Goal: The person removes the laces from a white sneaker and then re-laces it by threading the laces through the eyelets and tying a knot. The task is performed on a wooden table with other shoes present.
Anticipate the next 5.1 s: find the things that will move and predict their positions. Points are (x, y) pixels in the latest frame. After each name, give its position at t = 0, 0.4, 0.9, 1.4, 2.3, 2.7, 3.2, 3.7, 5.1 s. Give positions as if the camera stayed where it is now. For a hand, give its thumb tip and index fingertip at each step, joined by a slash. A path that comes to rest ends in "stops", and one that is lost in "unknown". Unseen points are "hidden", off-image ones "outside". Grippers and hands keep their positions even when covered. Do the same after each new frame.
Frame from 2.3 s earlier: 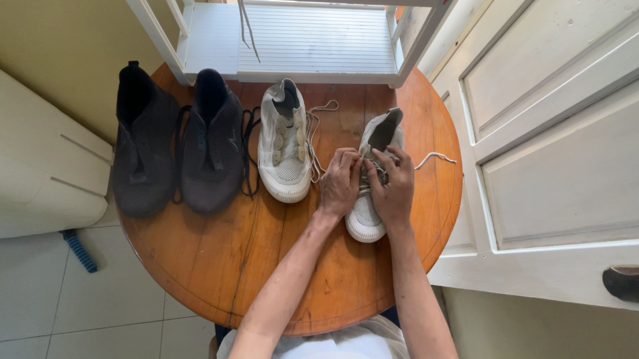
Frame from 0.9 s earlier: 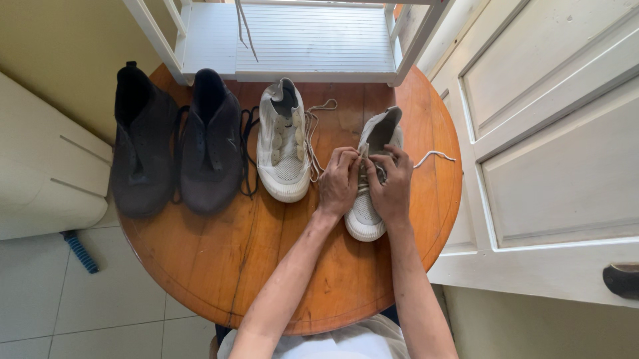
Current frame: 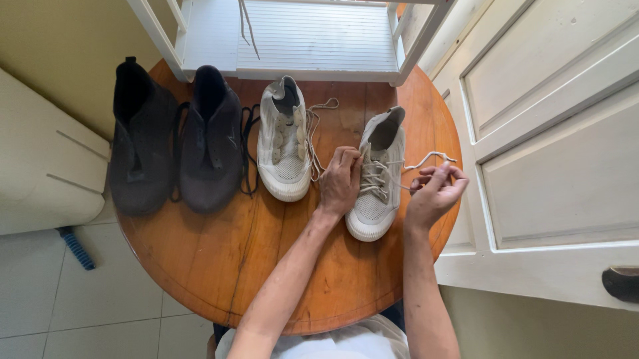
left hand: (360, 158)/(357, 156) (360, 159)/(357, 157) (360, 159)/(357, 156) (381, 172)/(377, 160) (363, 159)/(363, 156) (388, 163)/(383, 151) (385, 167)/(383, 161) (350, 146)/(351, 147) (339, 139)/(349, 138)
right hand: (446, 165)/(443, 168) (457, 107)/(454, 112) (381, 122)/(379, 110) (393, 151)/(395, 146) (400, 157)/(395, 150) (398, 155)/(395, 151) (400, 156)/(399, 149) stops

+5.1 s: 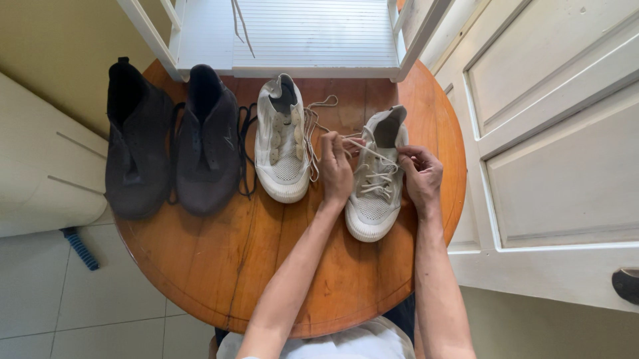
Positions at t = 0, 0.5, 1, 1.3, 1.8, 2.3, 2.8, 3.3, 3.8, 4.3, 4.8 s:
left hand: (337, 138)/(347, 137) (368, 147)/(361, 123) (381, 166)/(379, 160) (380, 167)/(377, 165) (379, 168)/(376, 162) (376, 154)/(376, 147) (365, 138)/(363, 139) (350, 136)/(343, 97) (367, 172)/(362, 164) (366, 175)/(360, 168) (368, 187)/(358, 168)
right hand: (402, 157)/(400, 149) (402, 157)/(400, 149) (401, 157)/(399, 151) (400, 157)/(398, 151) (389, 159)/(400, 160) (384, 162)/(394, 166) (396, 159)/(397, 163) (399, 155)/(401, 147) (382, 169)/(382, 160) (412, 173)/(408, 154) (380, 182)/(384, 164)

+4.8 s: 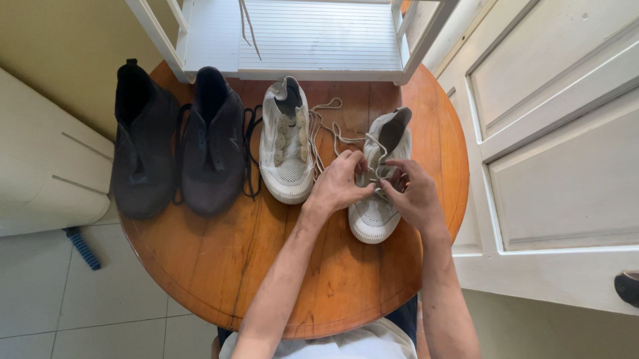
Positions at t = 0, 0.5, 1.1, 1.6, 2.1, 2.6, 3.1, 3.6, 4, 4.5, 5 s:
left hand: (372, 188)/(362, 169) (371, 189)/(361, 168) (372, 186)/(374, 171) (382, 181)/(377, 174) (380, 178)/(377, 169) (375, 173)/(369, 168) (382, 179)/(377, 170) (388, 183)/(382, 170) (372, 163)/(364, 160) (384, 183)/(390, 178) (386, 180)/(386, 169)
right hand: (383, 183)/(388, 165) (390, 177)/(394, 181) (534, 135)/(530, 130) (390, 174)/(424, 155) (388, 180)/(406, 171) (391, 182)/(404, 170) (384, 182)/(403, 169) (394, 183)/(406, 168) stops

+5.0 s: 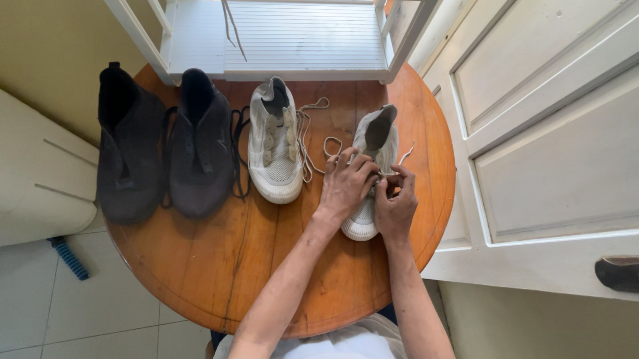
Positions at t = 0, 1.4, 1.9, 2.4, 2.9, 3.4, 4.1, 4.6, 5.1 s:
off-white shoelace: (377, 177) (377, 176) (375, 177) (364, 175) (374, 178) stops
left hand: (375, 178)/(375, 168) (375, 178)/(376, 169) (373, 176)/(374, 168) (335, 160)/(337, 156) (376, 180)/(378, 173) (378, 179)/(378, 171) (366, 167)/(362, 164) (369, 179)/(364, 166) (376, 180)/(373, 173)

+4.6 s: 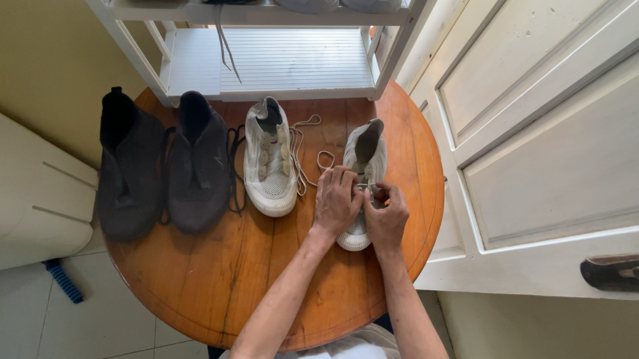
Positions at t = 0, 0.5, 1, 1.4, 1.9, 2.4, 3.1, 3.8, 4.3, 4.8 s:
off-white shoelace: (363, 187) (364, 189) (363, 189) (362, 194) (353, 192) (349, 190) stops
left hand: (359, 191)/(353, 178) (365, 192)/(362, 185) (358, 192)/(362, 184) (359, 191)/(361, 187) (332, 167)/(333, 167) (350, 177)/(336, 167) (351, 191)/(339, 175) (354, 195)/(343, 179) (346, 183)/(340, 182) (346, 184)/(342, 181)
right hand: (367, 191)/(378, 186) (371, 190)/(376, 181) (369, 191)/(371, 185) (374, 190)/(373, 188) (375, 191)/(378, 193) (360, 195)/(359, 187) (354, 193)/(357, 185) (363, 188)/(367, 185) (381, 185)/(386, 185) (353, 189)/(357, 183)

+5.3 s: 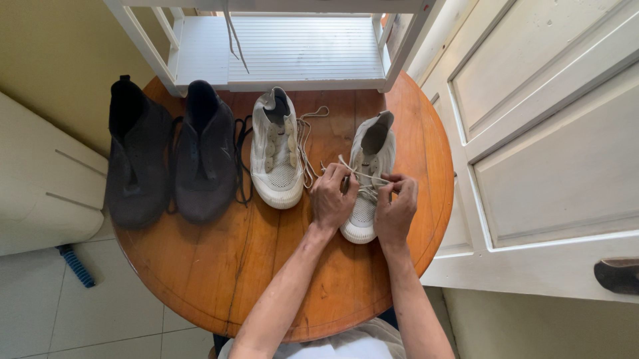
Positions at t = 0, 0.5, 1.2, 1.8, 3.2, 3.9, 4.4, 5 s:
right hand: (389, 182)/(392, 187) (372, 179)/(374, 167) (388, 181)/(392, 183) (389, 180)/(402, 175) (362, 183)/(365, 176) (390, 174)/(391, 176) (387, 173)/(387, 174) (387, 174)/(386, 175)

